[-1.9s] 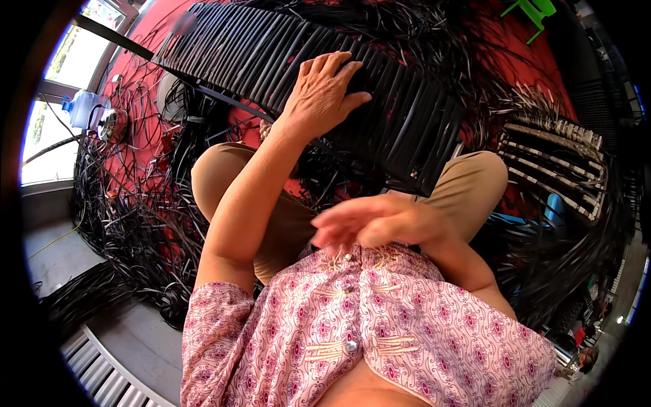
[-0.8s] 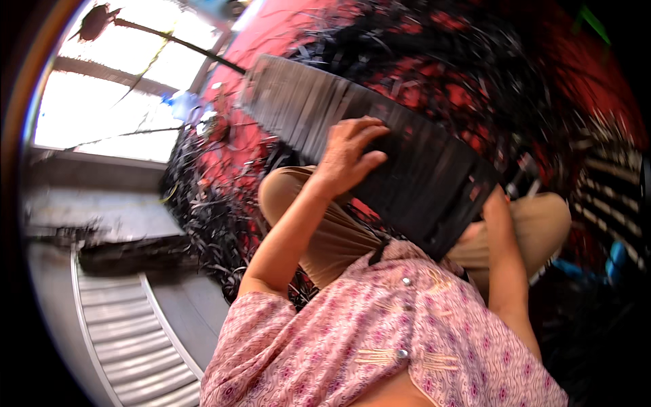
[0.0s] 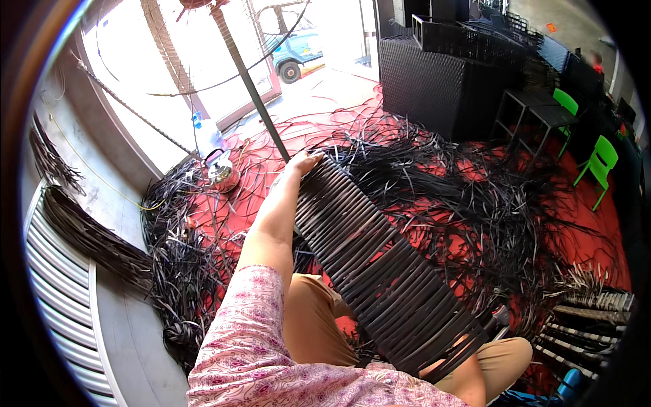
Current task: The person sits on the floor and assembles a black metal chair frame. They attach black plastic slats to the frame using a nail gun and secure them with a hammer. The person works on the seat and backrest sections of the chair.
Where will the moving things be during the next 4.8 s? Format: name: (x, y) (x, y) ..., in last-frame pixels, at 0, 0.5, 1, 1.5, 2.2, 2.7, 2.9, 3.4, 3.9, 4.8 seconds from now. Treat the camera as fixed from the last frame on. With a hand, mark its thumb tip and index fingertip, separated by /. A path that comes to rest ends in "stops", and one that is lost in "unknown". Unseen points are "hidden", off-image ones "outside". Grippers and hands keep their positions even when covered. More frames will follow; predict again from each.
black metal chair frame with woven panel: (381, 265) (409, 257) (456, 230) (419, 258) (410, 269) (406, 274) (404, 271) (403, 270) (419, 255) (425, 237)
long black plastic strip: hidden hidden hidden hidden hidden (482, 281) (477, 279) (483, 272) (501, 250) (504, 263)
left hand: (319, 155)/(309, 158) (289, 124)/(303, 141) (312, 172)/(330, 176) (298, 189)/(305, 194) (491, 281)/(457, 296) (481, 277)/(480, 281) (479, 270)/(480, 272) (475, 294)/(465, 278) (491, 271)/(487, 260) (501, 229)/(501, 219)
right hand: (475, 307)/(465, 312) (537, 259)/(532, 269) (583, 284)/(565, 282) (509, 283)/(498, 287) (493, 301)/(491, 299) (482, 275)/(482, 291) (478, 278)/(474, 290) (490, 261)/(489, 270) (505, 243)/(501, 247) (507, 286)/(502, 290)

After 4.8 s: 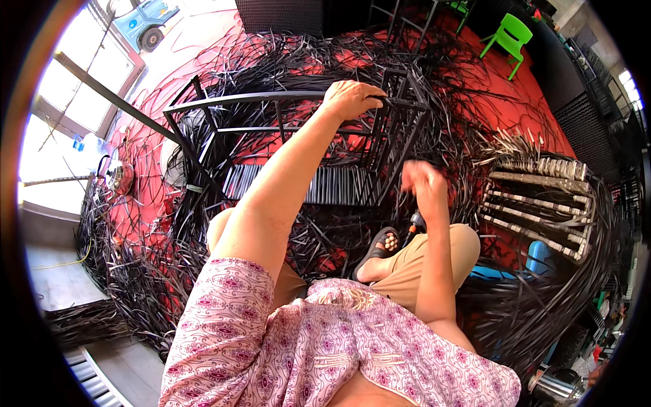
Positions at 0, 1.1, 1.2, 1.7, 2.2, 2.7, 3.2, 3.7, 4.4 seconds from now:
black metal chair frame with woven panel: (295, 142) (298, 155) (297, 158) (300, 166) (290, 170) (292, 165) (294, 159) (293, 155) (303, 152)
long black plastic strip: (399, 142) (376, 140) (376, 144) (379, 137) (383, 136) (472, 139) (454, 167) (385, 135) (378, 138)
left hand: (382, 105)/(381, 95) (386, 133)/(375, 122) (388, 138)/(376, 127) (390, 162)/(380, 148) (385, 164)/(373, 145) (383, 156)/(386, 139) (380, 143)/(382, 127) (379, 138)/(383, 122) (375, 130)/(374, 119)
right hand: (411, 168)/(407, 172) (378, 143)/(369, 146) (378, 148)/(367, 154) (379, 131)/(386, 140) (377, 121)/(381, 110) (601, 141)/(603, 124) (517, 187)/(514, 201) (387, 137)/(381, 141) (379, 144)/(369, 148)

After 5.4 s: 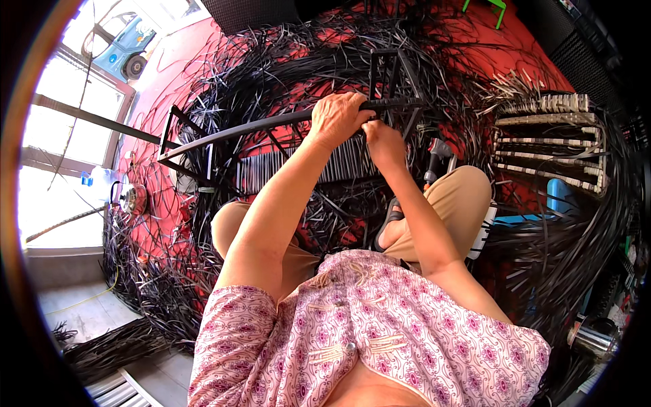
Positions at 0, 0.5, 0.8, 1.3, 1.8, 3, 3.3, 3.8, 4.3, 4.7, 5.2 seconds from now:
black metal chair frame with woven panel: (293, 140) (290, 149) (288, 148) (285, 145) (317, 122) (331, 120) (330, 122) (322, 119) (304, 121) (295, 121) (298, 117)
long black plastic strip: (368, 118) (364, 107) (360, 102) (368, 83) (447, 62) (550, 226) (550, 226) (477, 122) (365, 126) (336, 149) (385, 115)
left hand: (372, 114)/(362, 102) (373, 124)/(356, 108) (371, 125)/(353, 107) (362, 118)/(358, 104) (349, 90)/(346, 80) (351, 84)/(339, 83) (352, 87)/(339, 87) (353, 86)/(348, 78) (360, 79)/(352, 85) (366, 85)/(346, 81) (367, 88)/(348, 85)
right hand: (366, 126)/(373, 131) (354, 111)/(365, 125) (360, 96)/(359, 83) (373, 55)/(378, 40) (603, 71)/(607, 69) (601, 199)/(604, 200) (603, 196)/(601, 197) (593, 141)/(582, 126) (365, 135)/(367, 143) (337, 155)/(339, 160) (426, 83)/(406, 97)

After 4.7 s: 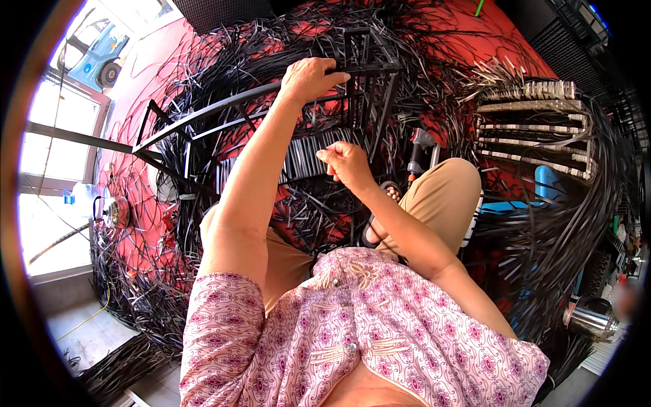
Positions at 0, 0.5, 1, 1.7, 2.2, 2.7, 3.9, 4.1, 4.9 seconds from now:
black metal chair frame with woven panel: (275, 120) (278, 116) (295, 114) (293, 113) (280, 115) (279, 111) (256, 118) (257, 118) (320, 93)
long black plastic strip: (319, 148) (369, 109) (436, 70) (467, 124) (343, 84) (330, 72) (335, 65) (338, 73) (318, 41)
left hand: (349, 79)/(327, 75) (350, 82)/(329, 79) (351, 81)/(332, 79) (339, 53)/(328, 73) (336, 66)/(326, 71) (330, 65)/(327, 67) (332, 64)/(324, 62) (334, 71)/(325, 71) (323, 61)/(324, 56)
right hand: (320, 154)/(323, 158) (411, 74)/(389, 90) (493, 71)/(491, 65) (553, 92)/(545, 89) (344, 89)/(335, 96) (337, 73)/(327, 77) (340, 66)/(331, 75) (338, 78)/(338, 81) (423, 152)/(433, 151)

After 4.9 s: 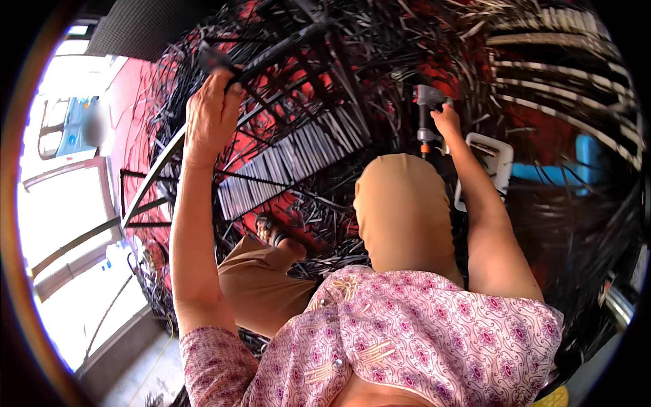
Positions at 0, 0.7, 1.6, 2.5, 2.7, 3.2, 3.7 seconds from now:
black metal chair frame with woven panel: (254, 127) (237, 131) (230, 149) stops
silver and red nail gun: (431, 110) (439, 104) (329, 118) (309, 113) (308, 116) (412, 53) (436, 91)
long black plastic strip: (219, 61) (233, 46) (243, 58) (245, 61) (246, 62) (238, 59) (231, 57)
left hand: (237, 84)/(238, 74) (241, 78)/(237, 71) (248, 73)/(240, 64) (248, 75)/(240, 69) (248, 77)/(240, 72) (250, 80)/(241, 69) (257, 90)/(239, 82)
right hand: (433, 111)/(445, 105) (433, 113)/(450, 102) (359, 134)/(337, 93) (347, 122)/(306, 93) (342, 123)/(309, 98) (392, 97)/(406, 71) (432, 108)/(443, 93)

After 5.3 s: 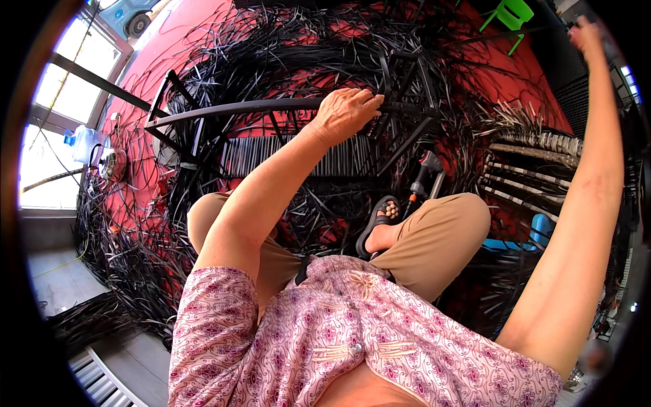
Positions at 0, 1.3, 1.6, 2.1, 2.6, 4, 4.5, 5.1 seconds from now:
black metal chair frame with woven panel: (295, 127) (306, 108) (307, 115) (297, 119) (302, 117) hidden hidden (231, 183)
long black plastic strip: (478, 43) (371, 158) (363, 141) (363, 93) (363, 124) (317, 172) (306, 170) (266, 144)
left hand: (379, 115)/(375, 102) (386, 59)/(373, 50) (382, 65)/(368, 58) (384, 80)/(368, 74) (383, 88)/(376, 74) unknown
right hand: (573, 15)/(574, 23) (360, 219)/(353, 230) (355, 202)/(340, 218) (364, 99)/(364, 93) (354, 139)/(348, 142) (326, 196)/(324, 194) (342, 199)/(343, 198) (340, 166)/(345, 166)

